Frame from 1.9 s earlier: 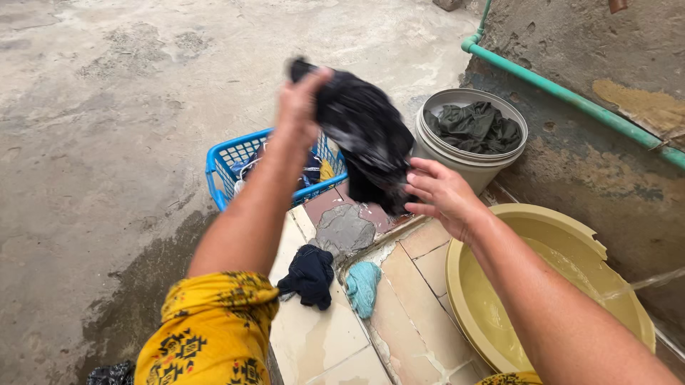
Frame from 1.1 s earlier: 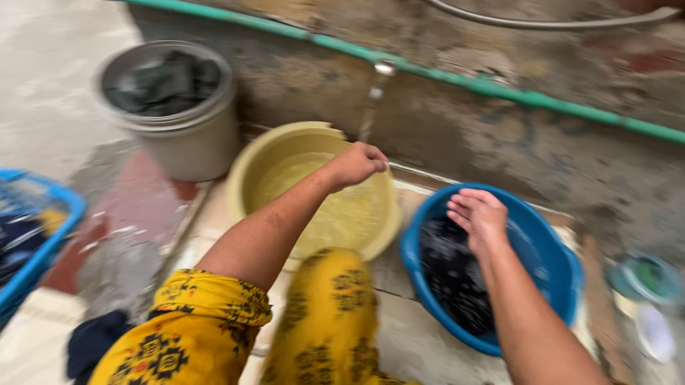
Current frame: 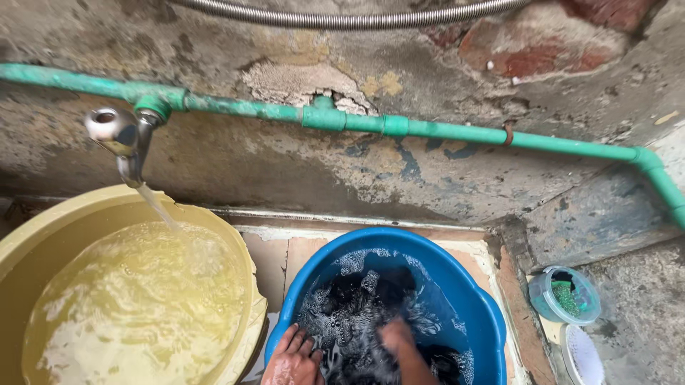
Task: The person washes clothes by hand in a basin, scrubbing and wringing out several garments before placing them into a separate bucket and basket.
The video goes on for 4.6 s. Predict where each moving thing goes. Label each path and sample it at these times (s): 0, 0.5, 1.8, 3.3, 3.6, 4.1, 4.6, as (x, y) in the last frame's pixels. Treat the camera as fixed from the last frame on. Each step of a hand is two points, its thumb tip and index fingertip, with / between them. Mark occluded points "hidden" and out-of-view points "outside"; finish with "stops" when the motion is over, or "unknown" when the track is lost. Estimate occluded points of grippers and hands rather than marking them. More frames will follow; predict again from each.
plain black garment: (359, 321) (396, 336) (419, 270) (406, 288) (439, 291) (416, 301) (409, 327)
left hand: (319, 372)/(316, 353) (326, 362)/(324, 321) (396, 209)/(422, 213) (365, 263)/(385, 266) (373, 317)/(367, 296) (398, 265)/(400, 252) (442, 322)/(449, 302)
right hand: (377, 325)/(390, 317) (429, 304)/(434, 300) (427, 301)/(417, 291) (495, 323)/(448, 282) (478, 287)/(455, 263) (484, 305)/(437, 280) (392, 316)/(361, 307)

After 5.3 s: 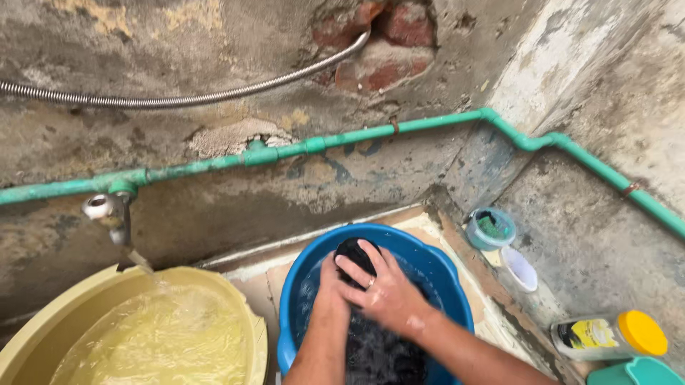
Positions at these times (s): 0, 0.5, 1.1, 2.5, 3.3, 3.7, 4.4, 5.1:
plain black garment: (356, 263) (400, 257) (373, 318) (275, 298) outside hidden hidden hidden
left hand: (344, 247)/(355, 245) (405, 255)/(399, 237) (418, 346)/(423, 335) (216, 223)/(234, 219) outside unknown
right hand: (363, 304)/(342, 273) (404, 233)/(393, 238) (342, 314)/(345, 303) (282, 283)/(292, 265) unknown

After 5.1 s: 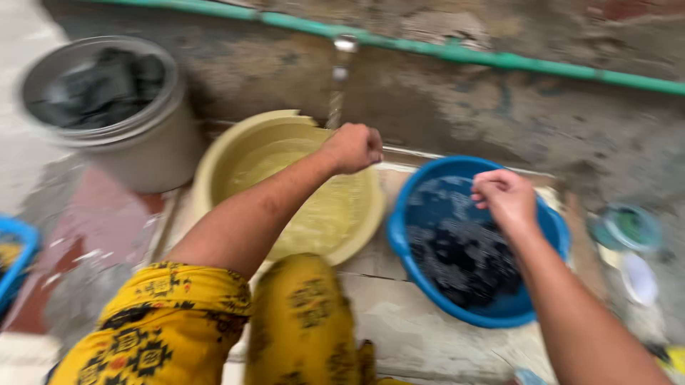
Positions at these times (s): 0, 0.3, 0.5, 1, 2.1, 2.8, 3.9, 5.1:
black garment with white striped trim: (466, 262) (466, 262) (483, 279) (469, 273) (520, 241) (630, 169) (436, 271) (576, 230)
left hand: (380, 159)/(377, 153) (449, 271)/(445, 260) (433, 316)/(446, 291) (431, 265)/(427, 255) (529, 187)/(540, 173) (604, 191)/(589, 121) (405, 284)/(417, 267) (608, 197)/(625, 166)
right hand: (480, 183)/(477, 183) (504, 273)/(500, 268) (479, 334)/(493, 292) (488, 272)/(504, 255) (570, 252)/(567, 235) unknown

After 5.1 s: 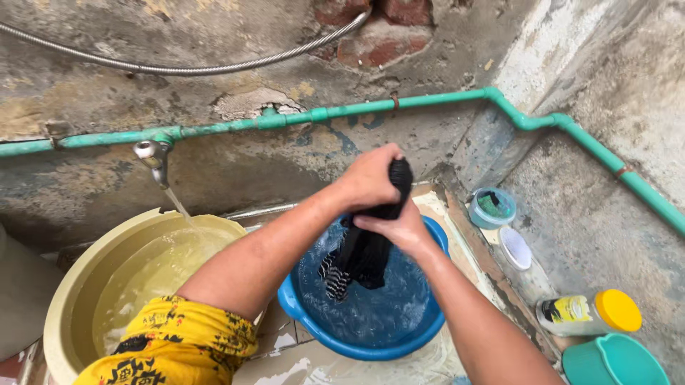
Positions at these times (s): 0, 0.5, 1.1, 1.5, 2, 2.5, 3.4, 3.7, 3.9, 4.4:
black garment with white striped trim: (369, 235) (359, 258) (332, 267) (358, 236) (324, 272) (343, 240) (353, 231) (349, 264) (352, 256) (352, 246)
left hand: (396, 190)/(397, 159) (374, 219)/(377, 206) (350, 248)/(346, 237) (346, 231)/(353, 204) (360, 253)/(359, 240) (360, 227)/(372, 207) (365, 185)/(378, 204) (360, 214)/(376, 238) (364, 262)/(363, 239) (350, 224)/(376, 211)
right hand: (366, 219)/(384, 184) (352, 189)/(367, 174) (370, 234)/(362, 225) (352, 242)/(352, 233) (373, 222)/(362, 212) (335, 245)/(343, 251) (381, 191)/(366, 174) (380, 190)/(379, 184) (401, 224)/(400, 217) (352, 296)/(356, 293)

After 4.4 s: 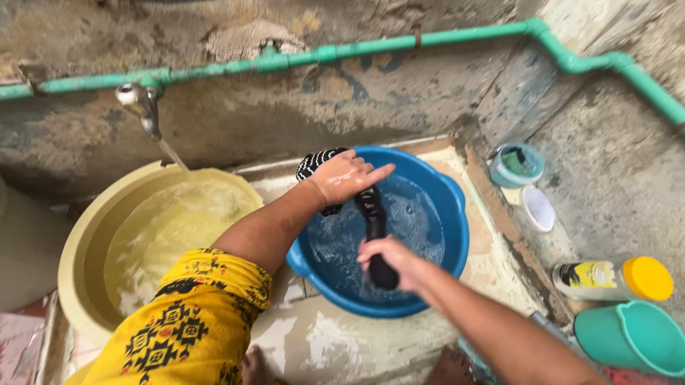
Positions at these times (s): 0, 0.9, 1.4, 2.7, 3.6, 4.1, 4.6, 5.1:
black garment with white striped trim: (364, 203) (354, 169) (348, 161) (295, 153) (434, 275) (435, 296) (395, 219) (174, 162)
left hand: (362, 180)/(391, 166) (381, 159)/(353, 157) (372, 136)/(362, 134) (318, 136)/(322, 143) (398, 263)/(408, 242) (436, 274)/(441, 266) (364, 186)/(365, 181) (171, 183)/(114, 95)
right hand: (362, 255)/(367, 252) (332, 146)/(328, 149) (431, 178)/(394, 164) (354, 190)/(353, 145) (353, 236)/(355, 223) (365, 256)/(364, 252) (337, 157)/(343, 148) (141, 111)/(122, 74)

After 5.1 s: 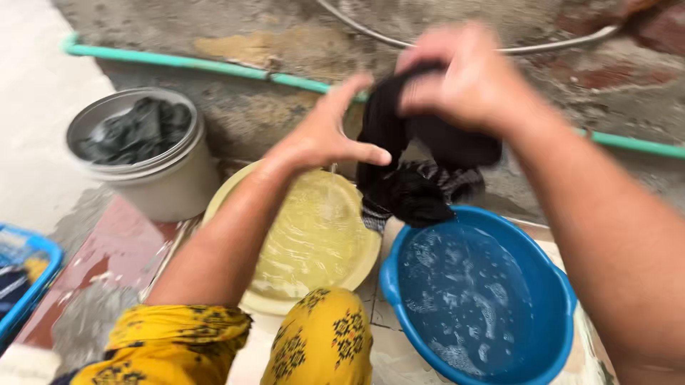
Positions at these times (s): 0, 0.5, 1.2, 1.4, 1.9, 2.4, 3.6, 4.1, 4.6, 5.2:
black garment with white striped trim: (417, 144) (80, 151) outside outside hidden hidden hidden hidden hidden hidden
light blue cloth: hidden hidden hidden hidden outside outside (458, 271) (412, 262) (427, 223) (427, 223)
chrome tap handle: (336, 94) (336, 94) (336, 94) (336, 94) (336, 94) (336, 94) (336, 94) (292, 86) (320, 96) (322, 95)
left hand: (385, 157)/(372, 79) (113, 131)/(103, 100) outside (61, 227)/(51, 232) (521, 298)/(514, 297) outside (419, 229)/(413, 224) (282, 59)/(292, 74) (323, 64)/(320, 78) (315, 72)/(311, 79)
right hand: (406, 99)/(404, 68) (76, 98)/(68, 54) (297, 165)/(302, 158) (333, 175)/(336, 168) (570, 309)/(574, 302) outside (453, 305)/(469, 283) (427, 286)/(429, 279) (391, 243)/(392, 231) (316, 160)/(312, 158)

